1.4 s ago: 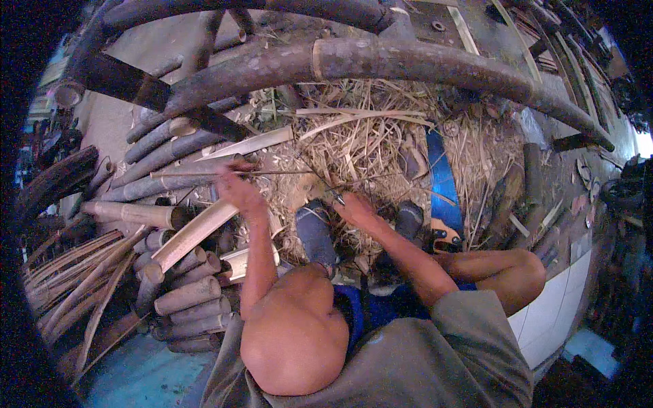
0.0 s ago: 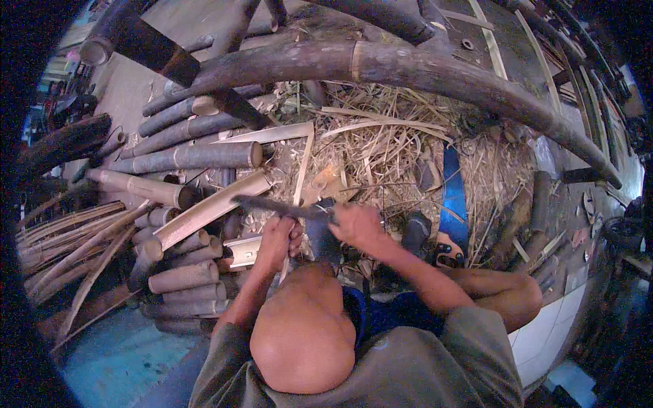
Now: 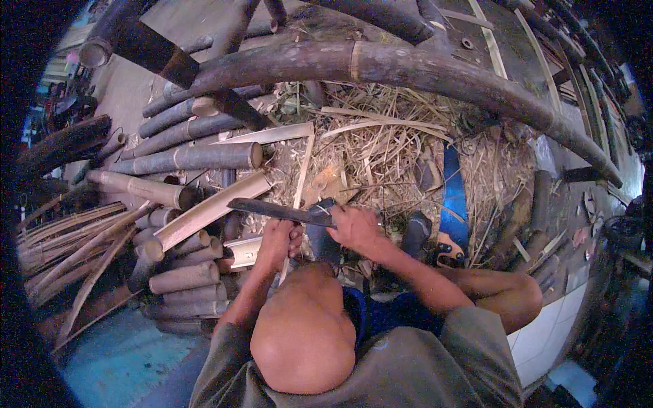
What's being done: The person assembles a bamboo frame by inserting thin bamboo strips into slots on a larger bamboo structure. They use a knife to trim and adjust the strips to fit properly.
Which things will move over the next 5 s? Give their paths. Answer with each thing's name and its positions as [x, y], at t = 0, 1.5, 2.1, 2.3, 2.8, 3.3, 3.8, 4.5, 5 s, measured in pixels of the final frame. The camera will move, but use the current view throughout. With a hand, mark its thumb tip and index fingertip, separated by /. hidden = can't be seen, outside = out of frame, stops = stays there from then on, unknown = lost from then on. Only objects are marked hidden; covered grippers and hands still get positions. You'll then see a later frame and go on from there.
long machete knife: [288, 213] [305, 180] [333, 174] [342, 170] [349, 176] [349, 176] [349, 176] [349, 176] hidden
thin bamboo strip: [297, 201] [268, 227] [270, 220] [267, 223] [253, 46] outside outside outside outside
left hand: [292, 219]/[301, 216] [278, 216]/[288, 202] [281, 218]/[288, 203] [274, 222]/[271, 206] [224, 70]/[194, 45] outside outside outside outside
right hand: [333, 230]/[339, 215] [331, 204]/[342, 197] [350, 200]/[360, 193] [355, 195]/[365, 183] [339, 92]/[343, 86] outside outside outside outside

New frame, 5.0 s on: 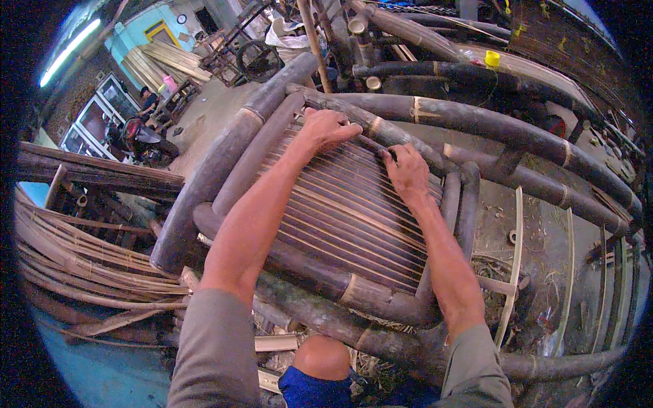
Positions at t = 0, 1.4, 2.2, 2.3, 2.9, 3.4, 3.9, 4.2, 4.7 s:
left hand: [358, 131]/[339, 134] [364, 126]/[351, 123] [363, 128]/[349, 124] [384, 134]/[371, 127] [384, 130]/[372, 129] [354, 140]/[325, 120] [373, 147]/[359, 139] [369, 139]/[356, 138] [362, 133]/[342, 121]
right hand: [385, 154]/[391, 151] [406, 160]/[421, 175] [404, 159]/[417, 173] [405, 159]/[420, 175] [400, 161]/[414, 172] [396, 161]/[412, 170] [395, 158]/[408, 171] [405, 160]/[417, 173] [406, 158]/[417, 175]

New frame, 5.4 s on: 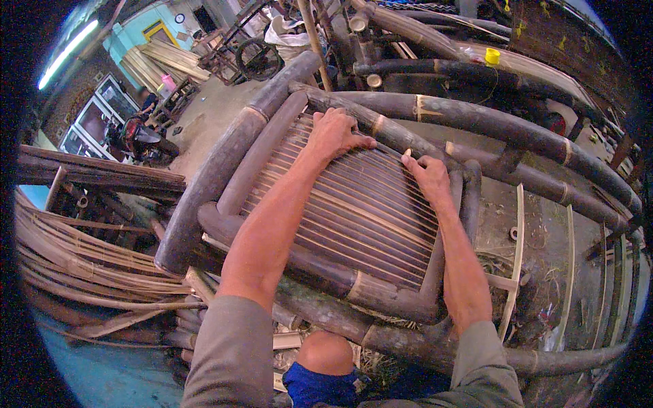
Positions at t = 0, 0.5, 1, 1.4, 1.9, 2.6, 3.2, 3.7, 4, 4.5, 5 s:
left hand: [372, 148]/[350, 133] [370, 141]/[347, 127] [361, 122]/[339, 122] [355, 120]/[331, 134] [381, 162]/[372, 133] [397, 287]/[400, 252] [401, 277]/[395, 252] [403, 273]/[395, 259] [399, 273]/[392, 262] [403, 270]/[395, 262] [400, 272]/[391, 268]
right hand: [405, 157]/[415, 173] [399, 156]/[413, 167] [398, 154]/[410, 166] [411, 155]/[416, 174] [402, 156]/[408, 173] [409, 154]/[413, 167] [386, 201]/[412, 181] [391, 208]/[418, 187] [388, 214]/[415, 195] [400, 221]/[420, 200] [394, 226]/[416, 207]

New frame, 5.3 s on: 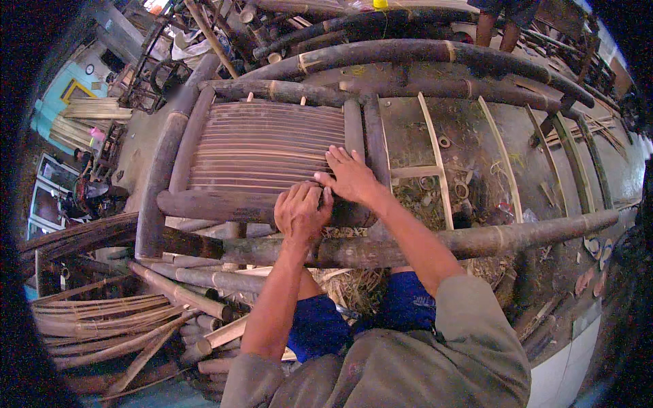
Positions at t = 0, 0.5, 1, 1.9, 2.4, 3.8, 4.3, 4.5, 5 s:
left hand: [328, 190]/[319, 194] [335, 184]/[326, 191] [325, 190]/[316, 196] [331, 189]/[323, 197] [331, 189]/[323, 197] [322, 197]/[316, 199] [325, 196]/[318, 198] [325, 197]/[317, 199] [345, 197]/[337, 198]
right hand: [320, 173]/[331, 154] [325, 154]/[337, 135] [316, 127]/[328, 127] [310, 125]/[320, 109] [315, 137]/[323, 118] [363, 155]/[370, 141] stops

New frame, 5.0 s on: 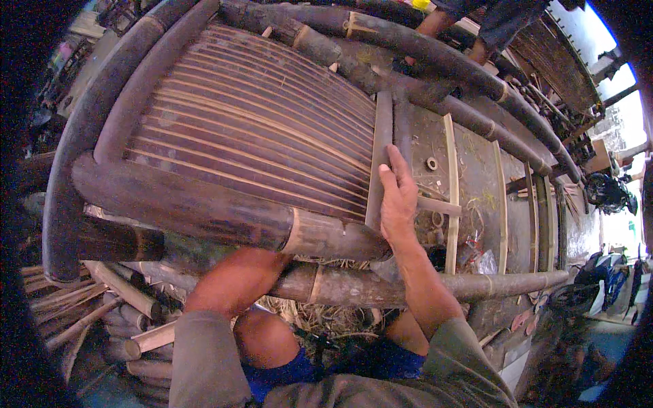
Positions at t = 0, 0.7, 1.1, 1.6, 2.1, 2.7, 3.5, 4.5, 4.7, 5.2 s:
long machete knife: hidden [297, 337] [297, 337] [297, 337] [297, 337] [297, 337] [291, 312] [295, 325] [282, 329] [230, 364]
split bamboo slat with dark skin: hidden hidden hidden [226, 308] [220, 262] [230, 263] [226, 311] [203, 307] [202, 311] [236, 342]
left hand: [329, 201]/[316, 198] [326, 183]/[310, 179] [306, 201]/[289, 197] [279, 301]/[274, 289] [259, 263]/[250, 250] [255, 261]/[232, 253] [247, 330]/[246, 324] [187, 315]/[186, 305] [193, 317]/[196, 306] [220, 349]/[217, 333]
right hand: [384, 168]/[391, 150] [351, 182]/[359, 159] [355, 211]/[365, 182] [363, 238]/[382, 213] [361, 266]/[371, 250] [364, 272]/[373, 256] [318, 332]/[318, 314] [307, 342]/[312, 341] [299, 349]/[304, 346] [268, 380]/[275, 372]

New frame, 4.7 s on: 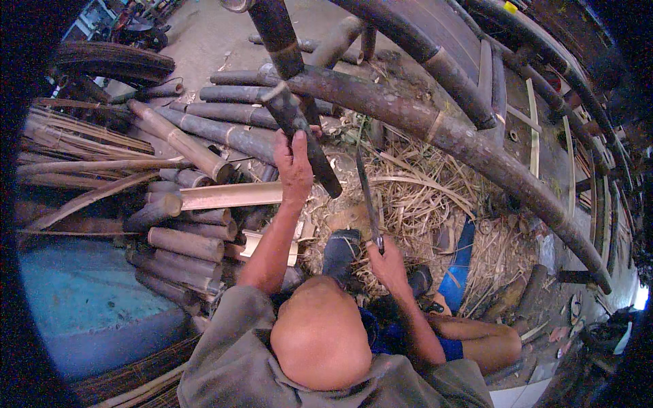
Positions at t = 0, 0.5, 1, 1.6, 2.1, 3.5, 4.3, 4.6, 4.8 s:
long machete knife: [369, 204] [342, 142] [328, 137] [332, 140] [362, 176] [356, 233] [368, 237] [372, 232] [374, 236]
split bamboo slat with dark skin: [304, 143] [333, 170] [335, 180] [340, 183] [349, 183] [278, 160] [283, 174] [283, 173] [307, 177]
left hand: [299, 133]/[306, 128] [321, 155]/[323, 144] [331, 168]/[333, 156] [336, 170]/[339, 159] [389, 94]/[386, 61] [209, 116]/[223, 108] [222, 126]/[219, 115] [226, 123]/[235, 114] [269, 128]/[277, 126]
right hand: [372, 244]/[376, 247] [356, 213]/[365, 212] [346, 205]/[356, 199] [348, 206]/[360, 201] [363, 210]/[378, 203] [355, 254]/[360, 262] [365, 258]/[364, 266] [368, 260]/[372, 265] [372, 263]/[378, 265]

